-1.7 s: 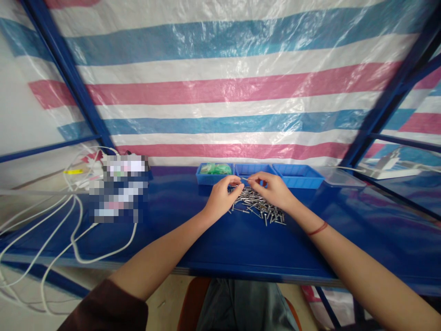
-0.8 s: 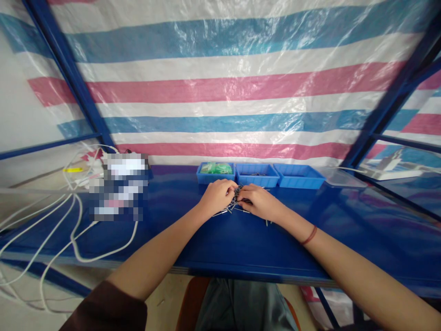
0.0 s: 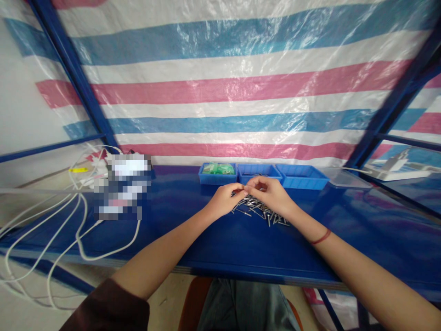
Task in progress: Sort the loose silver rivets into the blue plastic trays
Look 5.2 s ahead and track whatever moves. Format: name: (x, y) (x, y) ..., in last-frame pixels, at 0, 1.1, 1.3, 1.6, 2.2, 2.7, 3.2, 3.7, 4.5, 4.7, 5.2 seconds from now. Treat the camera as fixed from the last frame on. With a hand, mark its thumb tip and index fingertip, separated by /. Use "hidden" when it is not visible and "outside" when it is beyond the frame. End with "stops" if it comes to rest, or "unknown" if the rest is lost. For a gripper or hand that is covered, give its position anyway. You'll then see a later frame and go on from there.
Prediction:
silver rivet: (246, 189) (260, 174) hidden hidden hidden hidden hidden hidden hidden hidden hidden
silver rivet: hidden hidden hidden (240, 201) (245, 191) (246, 189) (246, 185) hidden hidden hidden hidden
silver rivet: hidden hidden hidden hidden hidden hidden hidden hidden (239, 202) (238, 204) (241, 192)
left hand: (247, 192)/(249, 194) (238, 192)/(239, 195) (237, 198)/(239, 200) (235, 197)/(237, 200) (246, 193)/(245, 193) (247, 192)/(246, 193) (244, 185)/(242, 186) (238, 200)/(235, 201) (236, 202)/(236, 203) (236, 205)/(234, 207) (241, 193)/(240, 198)
right hand: (245, 187)/(247, 190) (263, 171)/(264, 172) (255, 185)/(253, 187) (243, 205)/(240, 207) (249, 188)/(246, 192) (245, 186)/(246, 189) (250, 185)/(247, 189) (259, 174)/(260, 174) (242, 205)/(240, 208) (241, 204)/(238, 208) (241, 195)/(242, 197)

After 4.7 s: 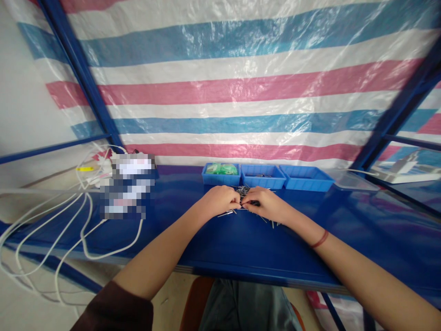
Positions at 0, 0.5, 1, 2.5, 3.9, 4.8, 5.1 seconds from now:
silver rivet: (241, 204) (244, 193) (248, 189) hidden hidden hidden hidden
left hand: (239, 206)/(237, 207) (244, 194)/(243, 198) (249, 192)/(247, 196) (259, 213)/(257, 212) (253, 210)/(250, 207) (247, 202)/(250, 204) (246, 208)/(249, 211)
right hand: (244, 205)/(241, 208) (245, 196)/(245, 198) (249, 187)/(250, 190) (260, 180)/(258, 180) (264, 206)/(260, 207) (274, 212)/(268, 215) (268, 211)/(266, 216)

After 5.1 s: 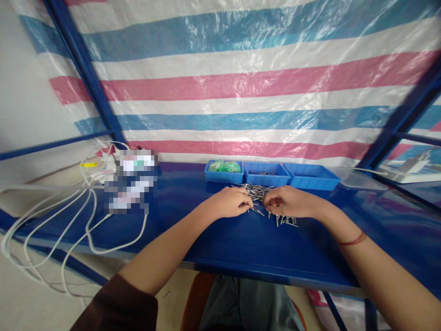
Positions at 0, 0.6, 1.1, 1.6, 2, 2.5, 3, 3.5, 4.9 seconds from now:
silver rivet: hidden hidden (255, 184) (258, 186) (257, 182) (271, 172) hidden hidden hidden
silver rivet: hidden hidden hidden hidden hidden hidden (248, 199) (250, 190) (252, 183)
left hand: (249, 206)/(252, 209) (251, 206)/(250, 209) (255, 185)/(253, 186) (259, 189)/(258, 189) (254, 184)/(252, 183) (241, 191)/(248, 193) (242, 202)/(243, 204) (249, 190)/(249, 193) (256, 187)/(253, 187)
right hand: (272, 210)/(269, 214) (263, 208)/(263, 211) (256, 186)/(255, 191) (258, 184)/(257, 185) (260, 183)/(257, 187) (273, 172)/(269, 173) (256, 200)/(254, 206) (251, 190)/(250, 194) (255, 184)/(253, 184)

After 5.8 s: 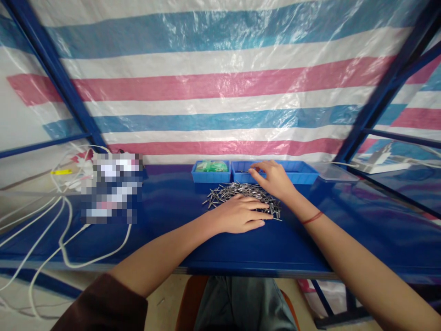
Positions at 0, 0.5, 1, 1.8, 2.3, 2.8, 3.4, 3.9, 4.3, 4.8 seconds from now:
silver rivet: hidden hidden hidden (241, 184) (243, 173) (246, 173) hidden hidden hidden hidden
silver rivet: hidden hidden hidden hidden hidden hidden (240, 179) (240, 180) (239, 177) (244, 170)
left hand: (263, 222)/(272, 218) (250, 210)/(248, 207) (243, 203)/(244, 202) (247, 188)/(247, 189) (240, 184)/(240, 180) (246, 209)/(244, 210) (240, 183)/(238, 179) (239, 182)/(238, 181) (237, 179)/(238, 177) (240, 186)/(242, 178)
right hand: (251, 170)/(249, 170) (265, 219)/(266, 215) (259, 208)/(260, 211) (242, 185)/(241, 185) (249, 174)/(245, 178) (249, 172)/(249, 176) (239, 180)/(242, 189) (239, 178)/(239, 190) (240, 179)/(239, 180) (247, 171)/(244, 170)

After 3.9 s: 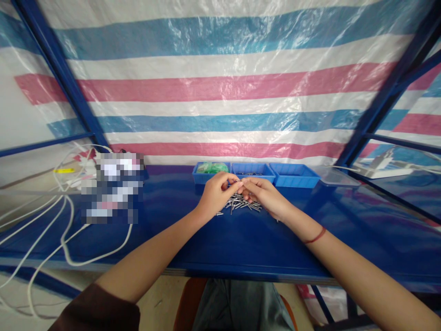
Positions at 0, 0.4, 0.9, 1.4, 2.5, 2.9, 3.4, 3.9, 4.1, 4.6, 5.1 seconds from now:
silver rivet: (241, 182) (241, 179) (245, 173) hidden hidden hidden hidden hidden hidden hidden hidden
silver rivet: hidden hidden hidden hidden (241, 182) (240, 180) (253, 169) hidden hidden hidden hidden
left hand: (240, 184)/(239, 183) (238, 181)/(239, 179) (241, 188)/(243, 180) (253, 211)/(254, 210) (239, 184)/(239, 183) (236, 182)/(238, 181) (238, 191)/(240, 192) (241, 205)/(237, 207) (241, 206)/(237, 207) (239, 190)/(240, 183) (238, 182)/(239, 181)
right hand: (240, 181)/(240, 192) (241, 181)/(240, 182) (248, 173)/(245, 172) (255, 170)/(251, 166) (243, 182)/(240, 184) (243, 185)/(243, 181) (254, 170)/(251, 168) (251, 179)/(247, 177) (250, 184)/(245, 186) (243, 187)/(242, 191) (244, 180)/(243, 185)

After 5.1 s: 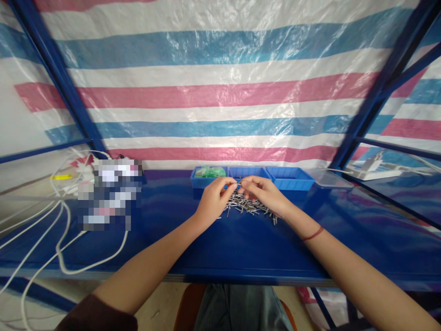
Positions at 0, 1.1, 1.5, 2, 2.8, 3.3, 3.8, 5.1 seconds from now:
silver rivet: hidden hidden (237, 191) (238, 187) (237, 186) (253, 173) hidden hidden
left hand: (235, 186)/(236, 185) (240, 207)/(241, 209) (235, 193)/(238, 194) (236, 188)/(236, 188) (234, 187)/(236, 187) (244, 203)/(244, 201) (244, 211)/(238, 209) (238, 193)/(237, 195)
right hand: (241, 184)/(240, 189) (252, 174)/(251, 169) (239, 191)/(242, 198) (238, 188)/(239, 193) (240, 186)/(239, 185) (254, 173)/(252, 171) (251, 179)/(247, 173) (237, 191)/(239, 191)

